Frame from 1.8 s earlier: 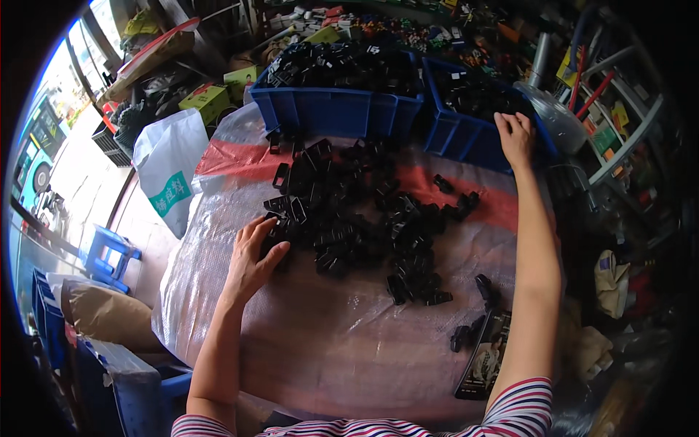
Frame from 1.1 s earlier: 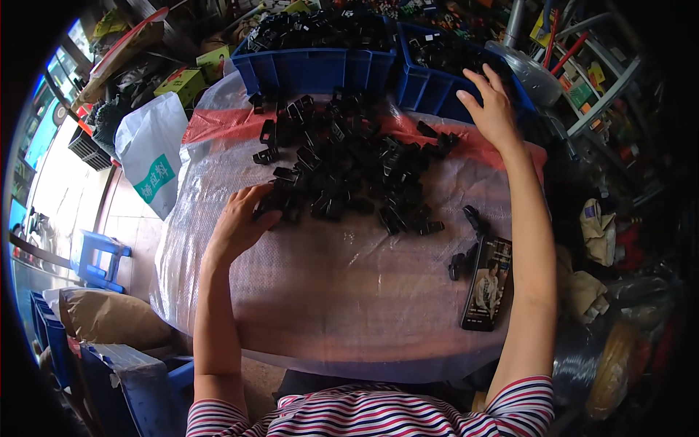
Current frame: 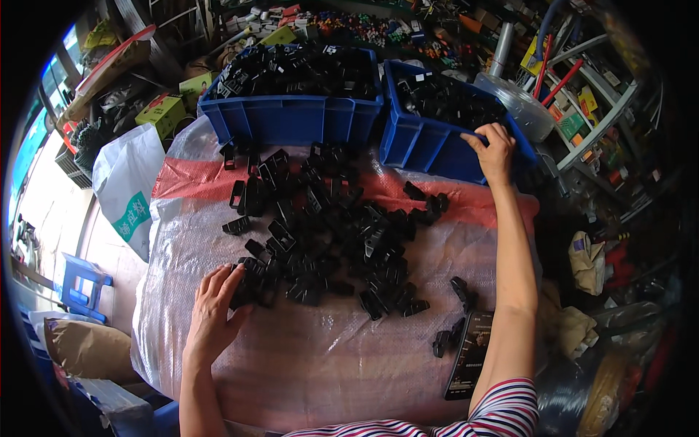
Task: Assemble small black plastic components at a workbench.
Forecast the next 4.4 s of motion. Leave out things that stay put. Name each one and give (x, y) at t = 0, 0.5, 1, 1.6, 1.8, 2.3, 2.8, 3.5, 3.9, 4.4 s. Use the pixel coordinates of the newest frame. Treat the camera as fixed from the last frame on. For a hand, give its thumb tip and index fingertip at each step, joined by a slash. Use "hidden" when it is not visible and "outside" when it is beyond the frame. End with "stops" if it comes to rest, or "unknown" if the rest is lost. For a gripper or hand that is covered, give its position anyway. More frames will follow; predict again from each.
black plastic clip assembly: hidden hidden (255, 320) (303, 360) (327, 395) (347, 394) (340, 390) (320, 395) (226, 299) (284, 345)
black plastic insert: hidden hidden hidden (354, 367) (348, 405) (350, 375) (359, 383) (329, 396) hidden hidden
black plastic frame piece: hidden hidden hidden (276, 311) (276, 311) (276, 311) (276, 311) (276, 311) (276, 311) (310, 335)
left hand: (245, 311)/(239, 267) (249, 298)/(238, 256) (263, 329)/(256, 301) (293, 370)/(298, 351) (327, 394)/(330, 370) (351, 407)/(338, 370) (329, 396)/(337, 372) (322, 405)/(318, 368) (249, 303)/(237, 279) (300, 349)/(297, 321)
right hand: (462, 134)/(478, 135) (451, 141)/(460, 111) (367, 305)/(366, 299) (354, 379)/(356, 362) (344, 414)/(352, 401) (352, 390)/(357, 370) (359, 395)/(369, 380) (334, 409)/(337, 381) (381, 300)/(379, 286) (354, 359)/(349, 345)

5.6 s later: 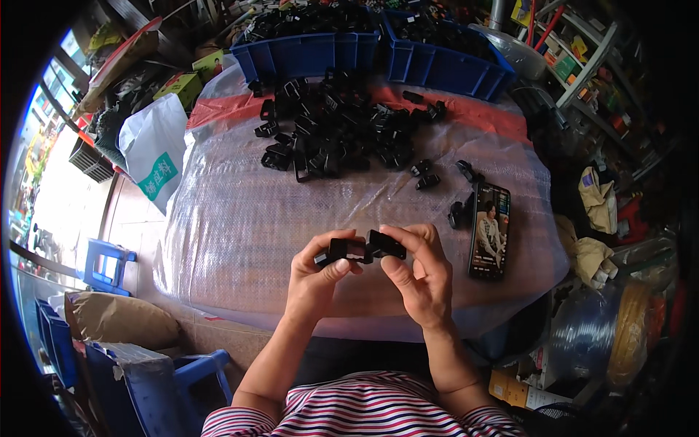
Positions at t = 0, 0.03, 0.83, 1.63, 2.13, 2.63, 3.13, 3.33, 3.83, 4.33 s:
black plastic clip assembly: (324, 259) (324, 259) (320, 264) (269, 248) (302, 251) (310, 252) (322, 251) (326, 250) (310, 264) (312, 260)
black plastic frame piece: (349, 250) (349, 251) (335, 251) (276, 241) hidden hidden hidden hidden hidden hidden
black plastic insert: (386, 245) (380, 250) (349, 255) hidden hidden hidden hidden hidden hidden hidden
black plastic frame piece: hidden hidden hidden hidden (334, 211) (363, 240) (364, 246) (348, 246) (331, 263) (336, 260)
black plastic insert: hidden hidden hidden hidden (351, 198) (364, 208) stops
black plastic insert: (427, 181) (427, 181) (427, 181) (427, 181) (427, 181) (415, 182) hidden hidden hidden (396, 208)
left hand: (347, 266)/(346, 234) (348, 266)/(351, 236) (350, 266)/(337, 223) (276, 245)/(270, 229) (327, 253)/(313, 215) (330, 251)/(325, 231) (350, 251)/(368, 229) (360, 274)/(358, 240) (326, 271)/(334, 246) (331, 268)/(337, 238)
right hand: (377, 260)/(380, 230) (376, 265)/(380, 234) (349, 268)/(349, 239) (330, 184)/(331, 153) (342, 215)/(352, 206) (427, 189)/(422, 177) (405, 203)/(410, 193) (409, 184)/(414, 175) (420, 195)/(418, 191) (401, 217)/(402, 205)

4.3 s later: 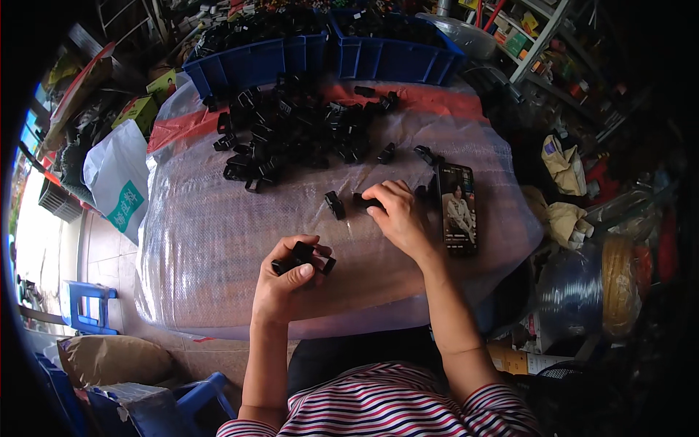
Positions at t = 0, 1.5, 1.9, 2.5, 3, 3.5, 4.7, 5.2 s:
black plastic clip assembly: (291, 262) (297, 267) (254, 266) (307, 290) (292, 275) (310, 278) (348, 241) (445, 94)
black plastic insert: (334, 204) (334, 204) (334, 204) (334, 204) (338, 188) (324, 247) hidden hidden
black plastic insert: (366, 200) (331, 261) hidden hidden hidden hidden hidden hidden
black plastic frame piece: hidden hidden hidden (323, 243) (298, 251) (313, 249) hidden hidden
left hand: (310, 267)/(312, 237) (324, 265)/(314, 237) (238, 249)/(247, 243) (325, 273)/(312, 243) (291, 262)/(287, 236) (312, 267)/(309, 242) (385, 241)/(349, 197) (320, 189)/(317, 150)
right hand: (372, 209)/(371, 197) (333, 270)/(331, 243) (273, 187)/(260, 171) (330, 238)/(321, 224) (331, 195)/(332, 173) (332, 262)/(337, 246) (365, 207)/(335, 198) (468, 80)/(445, 70)

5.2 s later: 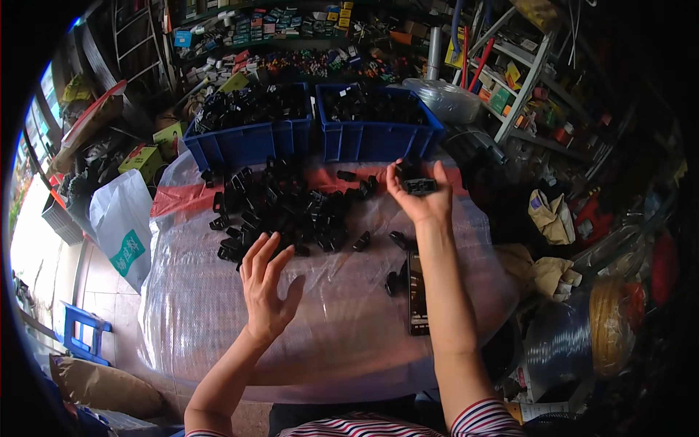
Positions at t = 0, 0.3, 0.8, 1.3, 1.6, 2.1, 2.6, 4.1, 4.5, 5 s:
black plastic clip assembly: (415, 179) (419, 111) hidden hidden hidden hidden hidden hidden hidden hidden
black plastic clip assembly: hidden hidden (247, 272) (275, 311) (286, 321) (331, 330) (323, 333) hidden (276, 323) (277, 327)
black plastic insert: (362, 240) (362, 240) (362, 240) (339, 253) (333, 319) (349, 326) (333, 333) hidden hidden hidden
black plastic frame piece: hidden hidden hidden (276, 277) (276, 277) (276, 277) (276, 277) (276, 273) (295, 319) (294, 324)
black plastic insert: hidden hidden hidden hidden (390, 284) (390, 284) (390, 284) hidden (353, 289) (331, 303)
left hand: (295, 281)/(291, 249) (227, 270)/(223, 250) (241, 284)/(241, 268) (288, 326)/(278, 288) (304, 327)/(294, 309) (327, 339)/(328, 315) (333, 342)/(328, 320) (282, 276)/(268, 266) (285, 321)/(292, 301) (289, 328)/(289, 309)
right hand: (438, 162)/(415, 155) (432, 93)/(424, 97) (397, 160)/(390, 153) (342, 264)/(336, 254) (343, 326)/(333, 315) (352, 338)/(355, 319) (337, 344)/(337, 334) (368, 295)/(367, 291) (361, 306)/(351, 295) (328, 318)/(333, 291)

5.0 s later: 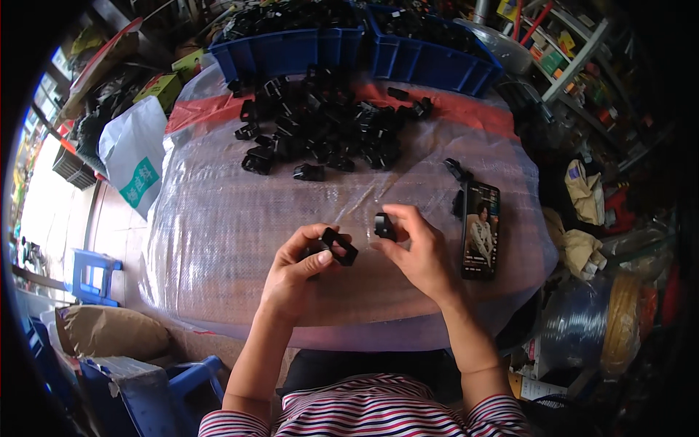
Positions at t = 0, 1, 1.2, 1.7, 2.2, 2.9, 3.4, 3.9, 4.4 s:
black plastic clip assembly: (313, 251) (319, 259) (319, 260) (321, 251) (272, 242) (285, 251) (314, 260) (317, 257) (285, 258)
black plastic insert: (384, 226) (365, 246) (359, 249) hidden hidden hidden hidden hidden hidden
black plastic frame piece: (309, 173) (309, 173) (309, 173) (309, 173) (306, 171) (289, 225) (335, 235) (336, 243) hidden
left hand: (329, 253)/(329, 230) (346, 264)/(344, 237) (347, 261)/(346, 237) (329, 245)/(331, 223) (272, 237)/(263, 219) (283, 234)/(285, 205) (332, 253)/(330, 228) (339, 253)/(333, 225) (276, 242)/(285, 229)
right hand: (375, 245)/(385, 212) (370, 259)/(375, 233) (361, 263)/(367, 243) (334, 263)/(342, 237) (313, 176)/(305, 160) (341, 163)/(336, 155) (361, 248)/(369, 229) (353, 252)/(352, 232) (330, 150)/(323, 146)

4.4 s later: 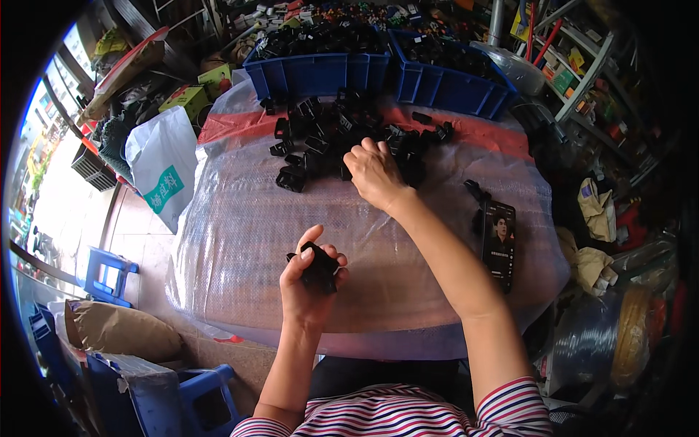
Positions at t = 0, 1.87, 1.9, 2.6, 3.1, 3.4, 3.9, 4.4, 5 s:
black plastic clip assembly: (317, 268) (353, 270) (354, 270) (356, 277) (361, 280) (366, 283) (394, 283) (421, 243) (489, 59)
black plastic clip piece: hidden (387, 249) (390, 248) (386, 269) (384, 279) (385, 283) hidden hidden hidden
left hand: (309, 252)/(317, 241) (349, 269)/(353, 249) (350, 270)/(354, 250) (370, 285)/(363, 261) (377, 294)/(368, 270) (385, 301)/(378, 274) (421, 295)/(403, 237) (403, 224)/(398, 186) (329, 222)/(334, 208)
right hand: (357, 170)/(351, 166) (382, 259)/(378, 233) (387, 259)/(380, 235) (394, 279)/(394, 257) (394, 280)/(391, 263) (390, 289)/(388, 271) (415, 252)/(381, 250) (450, 223)/(425, 218) (511, 42)/(500, 53)

